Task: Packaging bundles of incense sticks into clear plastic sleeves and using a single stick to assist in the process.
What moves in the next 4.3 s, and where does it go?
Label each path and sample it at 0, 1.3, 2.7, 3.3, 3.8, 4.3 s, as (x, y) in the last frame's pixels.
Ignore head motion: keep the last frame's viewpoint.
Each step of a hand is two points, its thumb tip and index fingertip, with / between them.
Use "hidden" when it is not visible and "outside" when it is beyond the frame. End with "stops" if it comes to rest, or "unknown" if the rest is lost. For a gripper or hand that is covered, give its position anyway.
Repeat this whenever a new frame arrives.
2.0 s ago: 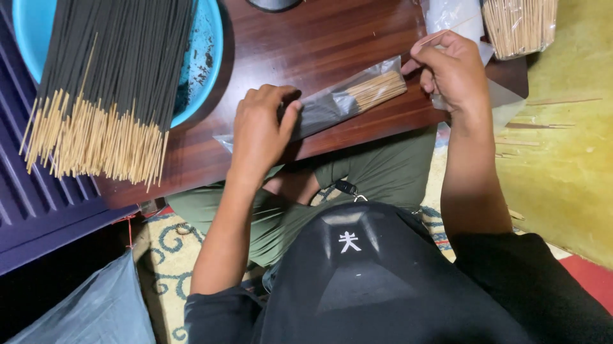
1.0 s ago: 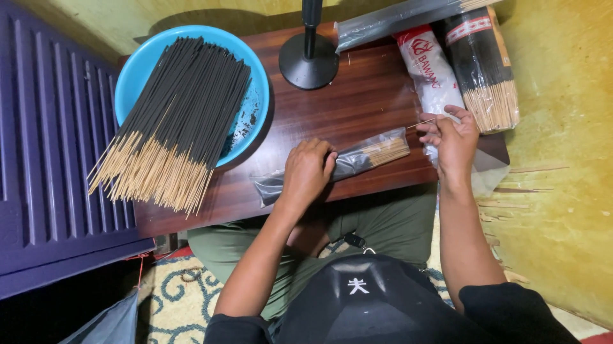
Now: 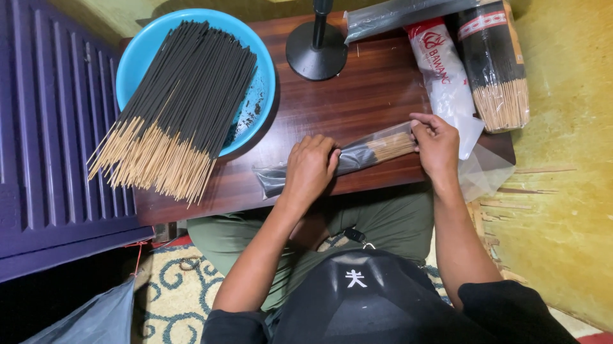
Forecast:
clear plastic sleeve of incense sticks: (337, 161) (337, 161) (301, 163) (299, 162) (303, 159) (314, 158)
left hand: (337, 153)/(332, 152) (338, 152)/(333, 153) (265, 190)/(251, 158) (264, 186)/(255, 156) (278, 182)/(255, 150) (291, 181)/(281, 146)
right hand: (413, 126)/(411, 117) (411, 127)/(408, 116) (317, 173)/(302, 147) (315, 172)/(301, 146) (329, 159)/(329, 130) (392, 138)/(386, 111)

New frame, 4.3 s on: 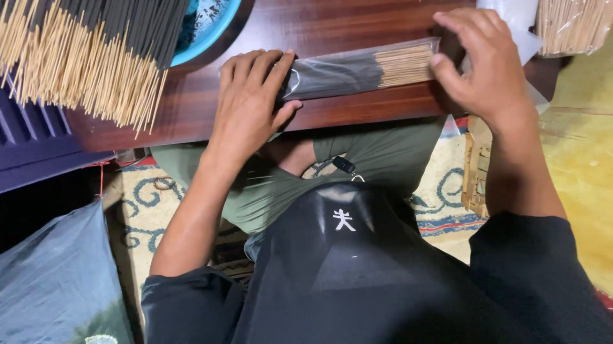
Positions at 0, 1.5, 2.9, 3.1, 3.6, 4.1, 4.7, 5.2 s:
clear plastic sleeve of incense sticks: (330, 75) (335, 85) (336, 86) (331, 91) (325, 92) (316, 92) (324, 91) (324, 96)
left hand: (296, 103)/(289, 52) (291, 111)/(285, 86) (297, 109)/(295, 85) (287, 115)/(290, 86) (285, 120)/(279, 76) (271, 84)/(268, 80) (282, 85)/(277, 70) (285, 84)/(279, 83)
right hand: (436, 59)/(439, 18) (414, 94)/(413, 56) (378, 119)/(383, 57) (385, 104)/(384, 77) (395, 95)/(406, 74) (449, 57)/(446, 44) (418, 73)/(416, 68) (407, 71)/(410, 68)

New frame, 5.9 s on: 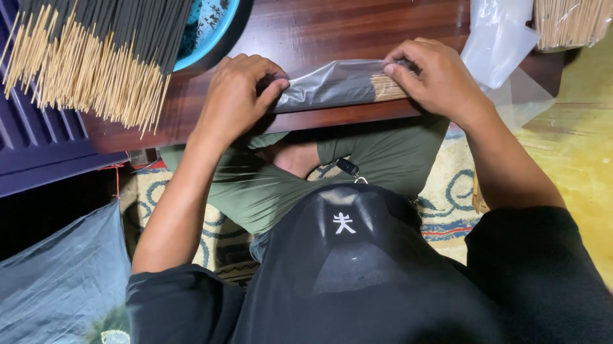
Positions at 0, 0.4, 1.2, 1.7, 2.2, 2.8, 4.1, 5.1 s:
clear plastic sleeve of incense sticks: (324, 87) (325, 87) (335, 80) (300, 83) stops
left hand: (283, 84)/(279, 80) (278, 78)/(276, 62) (295, 114)/(283, 91) (163, 95)/(138, 76) (127, 57)/(107, 46) (105, 51)/(85, 39) (99, 37)/(77, 28) (90, 27)/(74, 24)
right hand: (391, 70)/(392, 65) (391, 69)/(385, 45) (370, 65)/(367, 57) (261, 25)/(252, 18) outside outside (122, 13)/(107, 8) (134, 16)/(127, 13)

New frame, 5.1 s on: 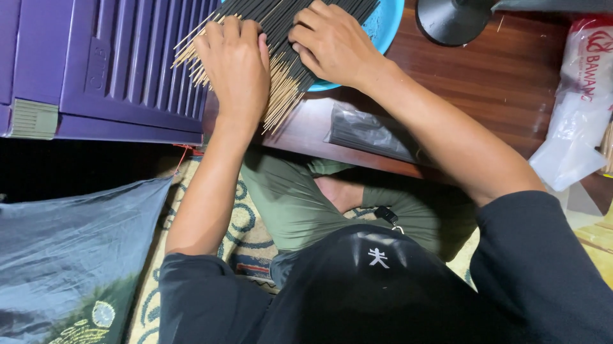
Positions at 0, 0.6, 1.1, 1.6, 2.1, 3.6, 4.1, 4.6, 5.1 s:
clear plastic sleeve of incense sticks: (407, 142) (407, 142) (407, 142) (437, 149) (434, 151) (393, 161) (408, 164) stops
single incense stick: hidden hidden hidden outside outside (587, 233) (579, 216) (555, 204) (539, 199)
left hand: (263, 37)/(255, 31) (263, 32)/(256, 28) (288, 62)/(277, 45) (380, 128)/(373, 91) (496, 162)/(507, 151) (492, 168)/(491, 166) (487, 150)/(493, 145) (459, 138)/(466, 133) (469, 158)/(469, 153)
right hand: (299, 42)/(298, 38) (312, 33)/(305, 15) (312, 31)/(301, 18) (491, 70)/(511, 51) (592, 176)/(600, 168) outside (612, 232)/outside (592, 221)/(599, 219) (583, 215)/(592, 212)

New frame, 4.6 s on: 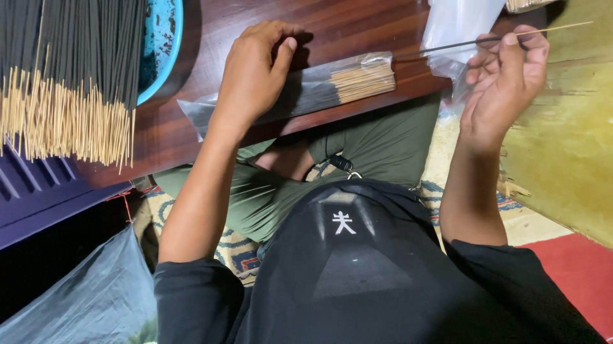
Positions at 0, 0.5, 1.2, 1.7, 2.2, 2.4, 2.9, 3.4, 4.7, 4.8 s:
clear plastic sleeve of incense sticks: (290, 94) (291, 97) (294, 95) (289, 98) (286, 94) (284, 96) (308, 98) (316, 99) (298, 97) (298, 96)
single incense stick: (469, 43) (449, 48) (435, 47) (380, 57) (332, 66) (310, 72) hidden hidden hidden hidden
left hand: (291, 46)/(299, 34) (318, 60)/(321, 53) (333, 76)/(330, 72) (311, 63)/(313, 66) (222, 88)/(226, 81) (188, 112)/(182, 92) (198, 141)/(185, 133) (221, 149)/(181, 120) (232, 136)/(193, 109) (231, 137)/(193, 108)
right hand: (516, 39)/(525, 31) (501, 38)/(515, 27) (519, 28)/(560, 4) (487, 26)/(491, 19) (422, 45)/(420, 39) (404, 50)/(402, 44) (402, 57)/(401, 50) (409, 56)/(403, 45) (355, 104)/(354, 46) (352, 106)/(341, 51)

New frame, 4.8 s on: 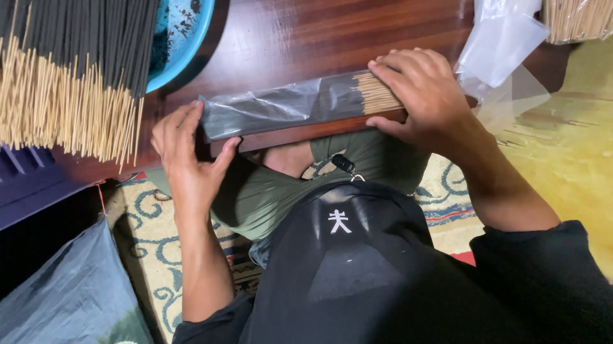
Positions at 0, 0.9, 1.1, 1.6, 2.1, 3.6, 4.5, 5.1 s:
clear plastic sleeve of incense sticks: (312, 101) (307, 104) (304, 108) (299, 111) (299, 109) (298, 124) (260, 124) (260, 124)
left hand: (239, 139)/(202, 104) (244, 146)/(207, 111) (246, 146)/(214, 113) (247, 148)/(220, 114) (247, 145)/(220, 114) (235, 185)/(206, 163) (133, 203)/(92, 182) (32, 83)/(4, 72)
right hand: (371, 120)/(372, 64) (348, 123)/(336, 64) (340, 122)/(328, 71) (330, 125)/(313, 78) (327, 121)/(317, 86) (362, 111)/(359, 65) (313, 25)/(299, 3) outside

